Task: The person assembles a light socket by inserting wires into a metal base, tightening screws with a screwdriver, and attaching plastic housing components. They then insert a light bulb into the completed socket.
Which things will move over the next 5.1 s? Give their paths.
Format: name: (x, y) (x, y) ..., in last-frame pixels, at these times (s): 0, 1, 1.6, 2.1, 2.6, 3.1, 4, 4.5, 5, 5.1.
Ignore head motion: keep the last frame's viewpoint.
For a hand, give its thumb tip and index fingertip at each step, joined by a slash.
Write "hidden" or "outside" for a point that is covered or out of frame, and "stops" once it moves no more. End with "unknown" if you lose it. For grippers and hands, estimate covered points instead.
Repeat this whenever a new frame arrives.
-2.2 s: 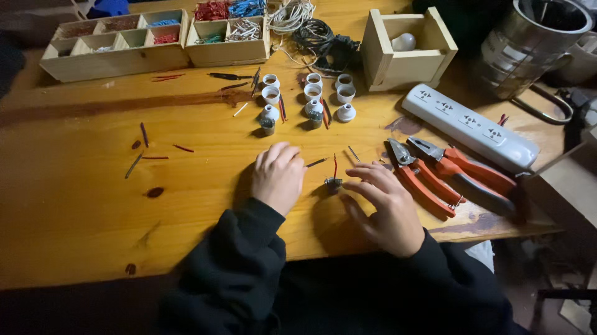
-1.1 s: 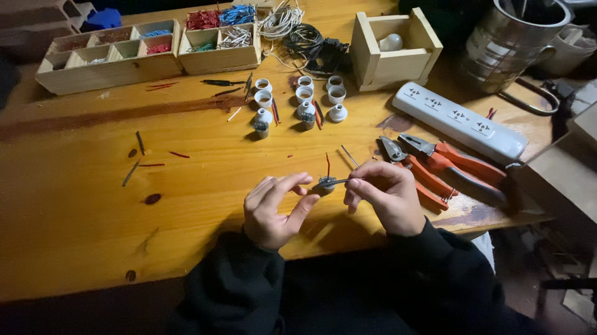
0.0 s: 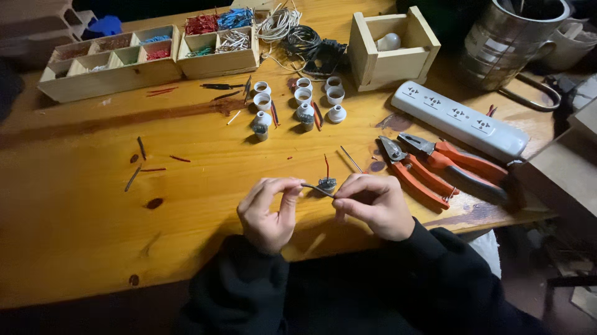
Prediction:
short black wire: (318, 189) (318, 200) (320, 193) (329, 196) (365, 164) (362, 162) (350, 173) (345, 171) (345, 178) (345, 177)
metal socket base with red wire: (326, 185) (326, 185) (326, 185) (326, 185) (326, 185) (328, 186) (315, 173) (317, 176) stops
left hand: (299, 185)/(301, 187) (313, 202)/(317, 199) (311, 197)/(313, 190) (316, 203)/(318, 194) (324, 195)/(321, 180) (338, 191)/(331, 180) (339, 175)/(321, 170) (336, 170)/(324, 171) (330, 180)/(322, 173) (329, 182)/(322, 174)
right hand: (332, 208)/(334, 204) (324, 205)/(322, 201) (329, 200)/(329, 190) (340, 200)/(341, 192) (363, 170)/(360, 164) (369, 167)/(367, 159) (357, 175)/(352, 170) (357, 172)/(353, 169) (345, 179)/(338, 177) (345, 179)/(336, 178)

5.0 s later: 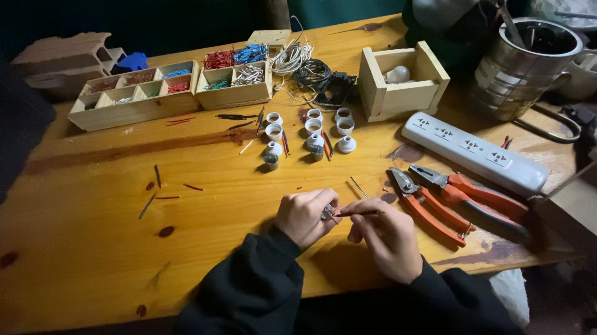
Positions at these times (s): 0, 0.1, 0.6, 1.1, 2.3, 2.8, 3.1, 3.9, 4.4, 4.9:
short black wire: (355, 214) (355, 213) (353, 213) (358, 209) (367, 197) (366, 197) (367, 197) (367, 194) (366, 194) (350, 182)
left hand: (340, 213)/(333, 206) (339, 215)/(332, 207) (347, 218)/(339, 198) (347, 217)/(335, 218) (348, 208)/(351, 212) (339, 197)/(344, 207) (340, 197)/(342, 208) (346, 206)/(350, 205) (348, 205)/(350, 207) (339, 198)/(339, 198)
right hand: (356, 216)/(348, 213) (355, 216)/(346, 214) (354, 216)/(346, 212) (353, 213)/(347, 212) (355, 208)/(347, 207) (363, 202)/(356, 208) (365, 199)/(357, 205) (361, 201)/(353, 206) (362, 202)/(357, 208) (386, 206)/(385, 198)

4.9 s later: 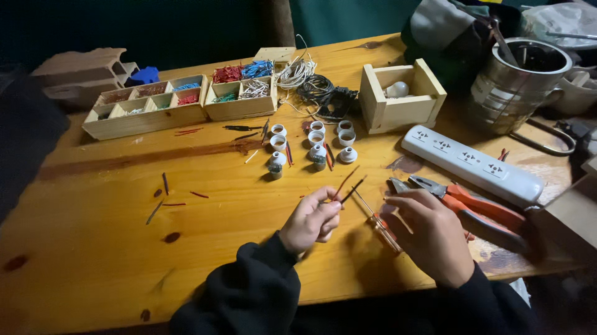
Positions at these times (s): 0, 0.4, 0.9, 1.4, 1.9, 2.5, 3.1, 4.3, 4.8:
short black wire: (352, 191) (340, 180) (332, 179) (332, 179) (332, 180) (332, 180) (333, 180) (340, 185) (340, 184)
screwdriver with clear orange handle: (376, 220) (373, 218) (368, 235) (367, 227) (366, 225) (367, 224) (367, 226) (370, 233) (370, 232)
left hand: (340, 206)/(341, 207) (330, 197)/(330, 199) (325, 194)/(326, 197) (324, 197)/(324, 197) (324, 197)/(324, 196) (324, 196)/(324, 195) (324, 197)/(325, 197) (329, 200)/(330, 202) (329, 201)/(330, 202)
right hand: (386, 213)/(385, 206) (375, 235)/(385, 230) (380, 248)/(373, 234) (378, 237)/(371, 225) (380, 236)/(370, 223) (381, 235)/(370, 224) (379, 236)/(369, 224) (371, 235)/(383, 234) (364, 246)/(377, 221)

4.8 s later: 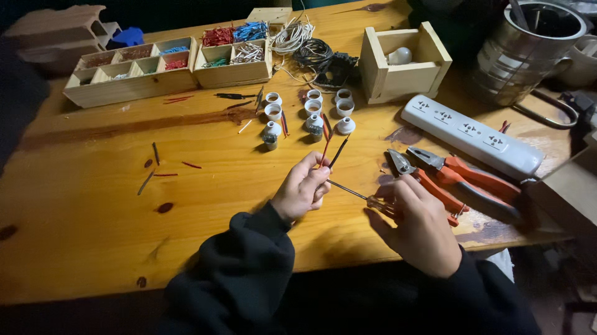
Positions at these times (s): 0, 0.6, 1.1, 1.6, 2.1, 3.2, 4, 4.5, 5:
short black wire: (339, 152) (340, 154) (342, 155) (344, 157) (344, 156) (345, 157) stops
left hand: (328, 169)/(328, 171) (329, 170)/(329, 172) (329, 169)/(333, 169) (331, 171)/(335, 171) (331, 171)/(335, 170) (332, 172)/(337, 174) stops
right hand: (363, 214)/(377, 189) (367, 207)/(377, 202) (367, 204)/(380, 199) (369, 207)/(376, 202) (366, 216)/(372, 200) (368, 213)/(375, 202) (364, 208)/(367, 207) (367, 205)/(381, 198) (371, 196)/(369, 211)

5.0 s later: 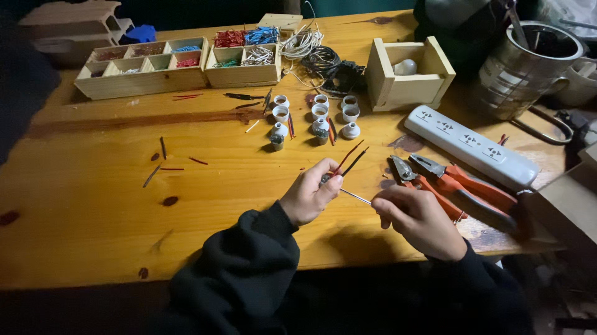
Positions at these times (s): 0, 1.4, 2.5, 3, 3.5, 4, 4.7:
short black wire: (354, 162) (351, 166) (349, 177) (346, 173) (349, 174) (346, 171) (351, 175)
metal socket base with red wire: (326, 180) (330, 194) (329, 195) (327, 194) (330, 194) (330, 190) (334, 193)
screwdriver with clear orange handle: (372, 204) (381, 209) (377, 220) (376, 219) (377, 218) (369, 209) (374, 213)
left hand: (339, 176)/(344, 178) (337, 176)/(341, 181) (324, 178)/(339, 190) (321, 177)/(336, 186) (323, 179)/(336, 188) (323, 177)/(335, 187) (330, 179)/(339, 189)
right hand: (375, 199)/(372, 213) (369, 221)/(381, 213) (368, 229)/(384, 226) (364, 231)/(386, 223) (369, 223)/(375, 221) (371, 209)/(372, 218) (373, 215)/(370, 222)

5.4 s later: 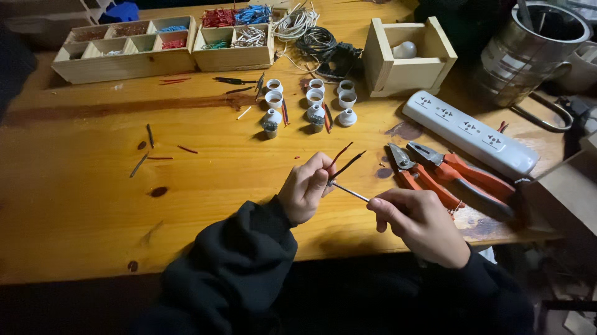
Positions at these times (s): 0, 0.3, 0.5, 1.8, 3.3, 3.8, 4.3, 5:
short black wire: (347, 166) (348, 166) (348, 168) (344, 159) (342, 161) (340, 162) (341, 165) (336, 157)
metal socket base with red wire: (329, 183) (331, 184) (331, 185) (327, 179) (323, 180) (320, 182) (321, 184) (317, 178)
screwdriver with clear orange handle: (370, 202) (372, 204) (380, 206) (356, 193) (356, 199) (360, 200) (370, 209) (363, 205)
left hand: (328, 170)/(335, 179) (329, 172)/(334, 181) (328, 174)/(336, 184) (320, 162)/(331, 176) (319, 165)/(325, 175) (314, 164)/(326, 175) (314, 163)/(329, 180) (311, 161)/(323, 172)
right hand: (368, 197)/(370, 219) (374, 197)/(370, 221) (367, 218)/(371, 201) (369, 201)/(355, 200) (362, 203)/(346, 198) (362, 212)/(361, 201) (361, 223)/(359, 197) (348, 223)/(362, 202)

